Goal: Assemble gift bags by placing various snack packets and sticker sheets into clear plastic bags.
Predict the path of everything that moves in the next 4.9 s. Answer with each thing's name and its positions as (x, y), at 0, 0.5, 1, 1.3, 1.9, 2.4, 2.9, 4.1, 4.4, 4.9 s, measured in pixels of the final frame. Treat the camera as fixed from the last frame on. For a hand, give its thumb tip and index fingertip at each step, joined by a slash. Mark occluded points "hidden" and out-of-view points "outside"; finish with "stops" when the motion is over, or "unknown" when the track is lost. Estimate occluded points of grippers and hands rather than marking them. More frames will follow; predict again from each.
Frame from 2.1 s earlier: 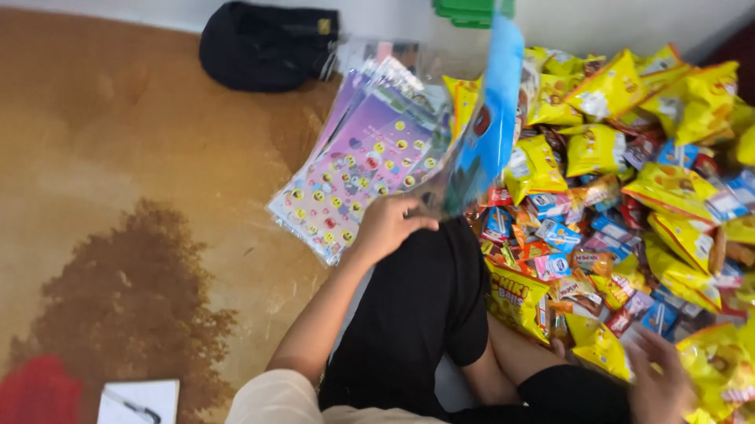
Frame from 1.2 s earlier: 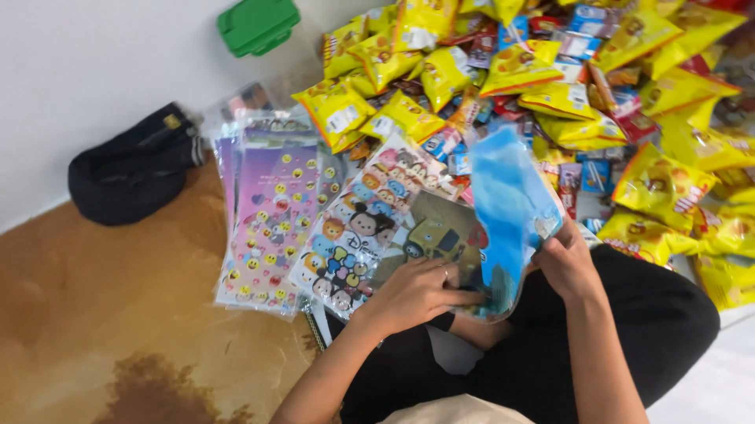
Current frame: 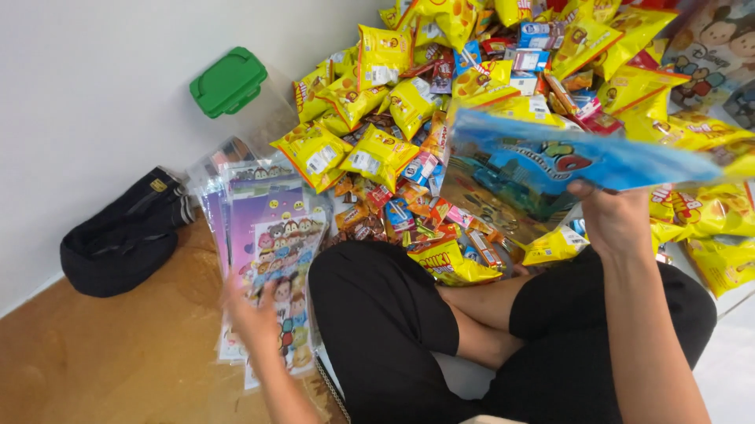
blue Tayo gift bag: (537, 171) (489, 196) (459, 213) (462, 208) (431, 154) (457, 162) (434, 146) (490, 159) (461, 184) (418, 209)
Disney Tsum Tsum gift bag: (287, 289) (264, 292) stops
small blue and pink milk carton: hidden hidden hidden hidden hidden hidden (569, 175) (561, 76) (499, 125) hidden
left hand: (273, 283)/(231, 267) (422, 188)/(411, 210) (429, 217)/(401, 175) (419, 210)/(431, 209) (373, 141)/(379, 145) (399, 176)/(407, 180) (336, 154)/(347, 148) (444, 117)/(514, 116) (451, 147)/(463, 157) (420, 169)/(430, 173)
right hand: (572, 181)/(591, 143) (532, 196)/(539, 174) (487, 226)/(495, 215) (485, 210)/(497, 199) (491, 213)/(489, 198) (464, 227)/(493, 201) (556, 176)/(566, 171) (551, 107)/(562, 31) (487, 148)/(482, 99) (464, 174)/(445, 165)

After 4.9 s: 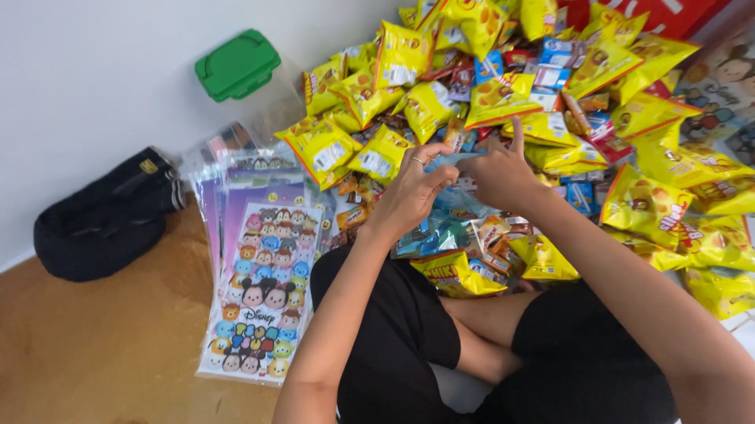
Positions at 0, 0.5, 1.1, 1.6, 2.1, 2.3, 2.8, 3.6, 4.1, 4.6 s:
small orange snack packet: hidden hidden (499, 194) (502, 197) (432, 213) (432, 213) (436, 210) (429, 210) (427, 210) (435, 212)
red and purple wafer packet: (558, 213) (558, 213) (558, 213) (558, 213) (558, 213) (558, 213) (563, 199) (471, 195) (437, 224) (444, 228)
left hand: (449, 177)/(459, 182) (422, 203)/(427, 212) (424, 219)/(422, 223) (424, 219)/(425, 222) (426, 220)/(424, 222) (426, 218)/(425, 222) (431, 222)/(430, 226) stops
right hand: (483, 185)/(464, 173) (453, 223)/(447, 206) (492, 216)/(495, 208) (515, 206)/(519, 198) (445, 223)/(439, 206) (438, 215)/(436, 199) (550, 211)/(571, 202) (492, 195)/(495, 182) (482, 198)/(475, 186) (528, 234)/(535, 231)

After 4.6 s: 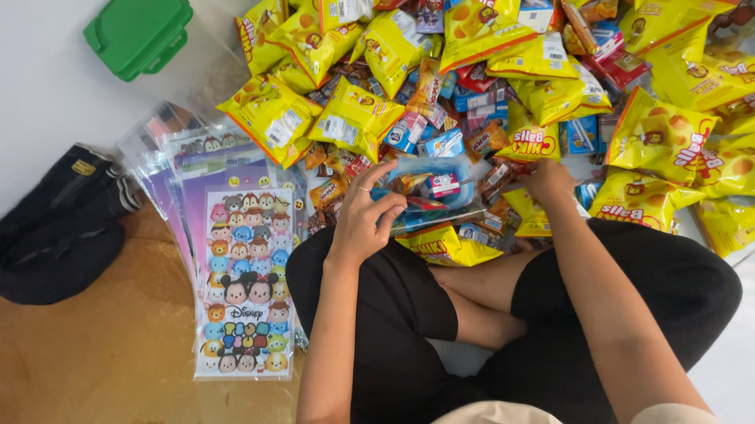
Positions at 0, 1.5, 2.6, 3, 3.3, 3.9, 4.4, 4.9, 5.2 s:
small pink snack packet: hidden hidden (505, 131) (422, 185) hidden hidden hidden hidden hidden
right hand: (523, 177)/(530, 171) (472, 138)/(472, 136) (515, 122)/(506, 122) (443, 164)/(430, 166) (444, 171)/(425, 160) (469, 174)/(467, 161) (468, 196)/(455, 165) (465, 195)/(452, 172) (492, 181)/(480, 176)

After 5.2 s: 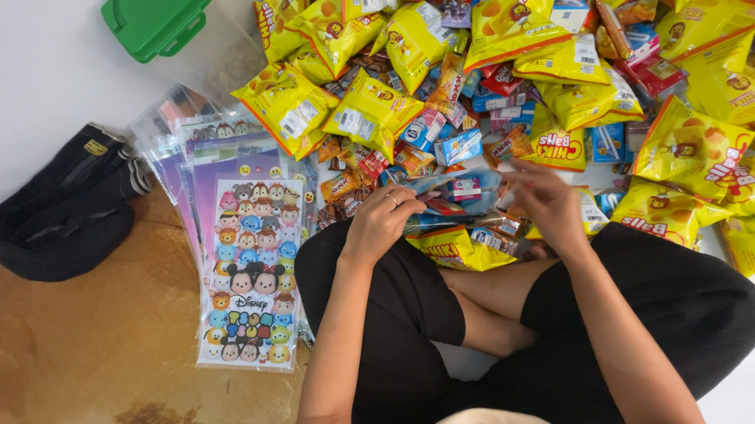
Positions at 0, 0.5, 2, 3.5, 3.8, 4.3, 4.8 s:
left hand: (417, 198)/(419, 208) (419, 201)/(419, 211) (424, 207)/(421, 215) (428, 220)/(421, 225) (427, 220)/(422, 225) stops
right hand: (512, 190)/(501, 183) (540, 174)/(534, 162) (535, 188)/(545, 179) (504, 201)/(498, 172) (501, 203)/(497, 173) (498, 207)/(508, 174) (509, 229)/(517, 201)

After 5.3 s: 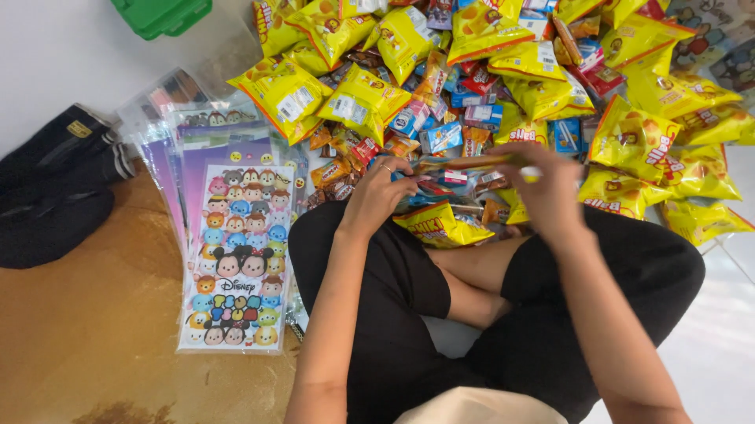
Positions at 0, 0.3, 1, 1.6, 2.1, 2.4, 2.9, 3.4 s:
blue Tayo gift bag: (439, 188) (419, 191) (440, 180) (436, 181) (433, 190) (437, 197) (438, 187) (502, 116)
long brown wafer stick packet: (472, 163) (407, 173) hidden hidden hidden hidden hidden hidden
yellow Chiki Balls snack bag: (517, 205) (517, 205) (523, 204) (523, 123) (466, 149) (450, 168) (442, 153) hidden
left hand: (413, 185)/(413, 191) (415, 189)/(409, 191) (412, 185)/(408, 189) (411, 186)/(410, 190) (406, 182)/(409, 190) (409, 182)/(411, 187) (413, 171)/(410, 171) (475, 98)/(469, 106)
right hand: (495, 169)/(492, 151) (415, 181)/(407, 170) (516, 190)/(552, 190) (513, 132)/(529, 107) (476, 159)/(477, 135) (462, 181)/(472, 152) (482, 170)/(482, 159) (596, 104)/(579, 41)

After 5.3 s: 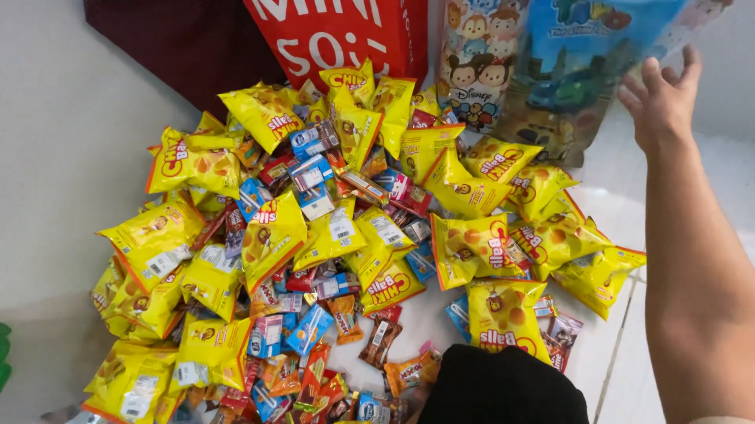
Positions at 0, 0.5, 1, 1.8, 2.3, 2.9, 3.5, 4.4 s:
blue Tayo gift bag: (578, 73) (567, 72) (545, 77) hidden hidden hidden hidden hidden
Disney Tsum Tsum gift bag: hidden hidden outside outside outside outside (270, 363) (267, 361)
right hand: (649, 61)/(676, 55) (528, 154)/(531, 130) (510, 195)/(511, 165) unknown

